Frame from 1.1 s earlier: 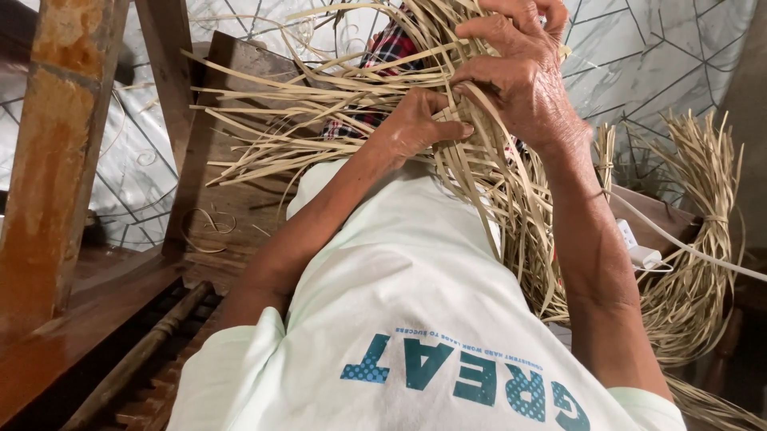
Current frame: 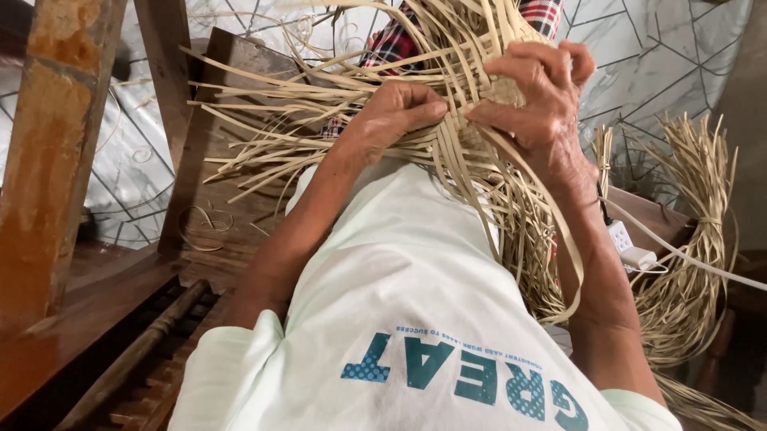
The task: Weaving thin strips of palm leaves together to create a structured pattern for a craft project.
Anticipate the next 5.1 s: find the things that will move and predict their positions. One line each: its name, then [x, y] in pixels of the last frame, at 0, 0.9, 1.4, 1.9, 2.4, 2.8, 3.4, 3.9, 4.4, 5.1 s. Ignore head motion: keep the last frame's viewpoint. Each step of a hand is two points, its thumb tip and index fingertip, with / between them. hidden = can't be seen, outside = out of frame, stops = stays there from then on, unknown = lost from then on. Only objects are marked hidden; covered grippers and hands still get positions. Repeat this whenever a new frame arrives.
partly woven palm leaf mat: [477, 89] [474, 90] [476, 90] [480, 90] [479, 90] [490, 87] [500, 81] [503, 83] [499, 82] [494, 81]
left hand: [446, 118]/[446, 119] [451, 127]/[445, 126] [451, 127]/[450, 123] [462, 137]/[445, 134] [462, 138]/[470, 97] [458, 107]/[445, 126] [464, 88]/[450, 116] [469, 89]/[452, 115] [465, 89]/[443, 115] [462, 88]/[447, 115]
right hand: [453, 113]/[466, 113] [448, 87]/[459, 97] [454, 113]/[464, 108] [453, 98]/[455, 94] [448, 84]/[446, 90] [512, 56]/[502, 56] [500, 168]/[511, 167] [524, 83]/[531, 101] [519, 88]/[536, 100] [478, 202]/[523, 135]

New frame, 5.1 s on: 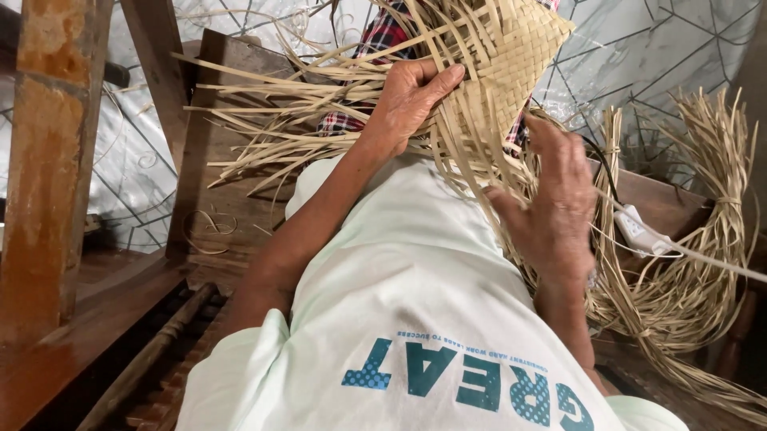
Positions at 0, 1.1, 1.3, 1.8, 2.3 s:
left hand: [458, 74]/[444, 103] [467, 95]/[461, 104] [472, 100]/[471, 97] [478, 98]/[466, 105] [471, 108]/[466, 110]
right hand: [479, 192]/[523, 120] [510, 192]/[528, 128] [473, 144]/[504, 102] [483, 138]/[481, 131] [475, 144]/[489, 148]

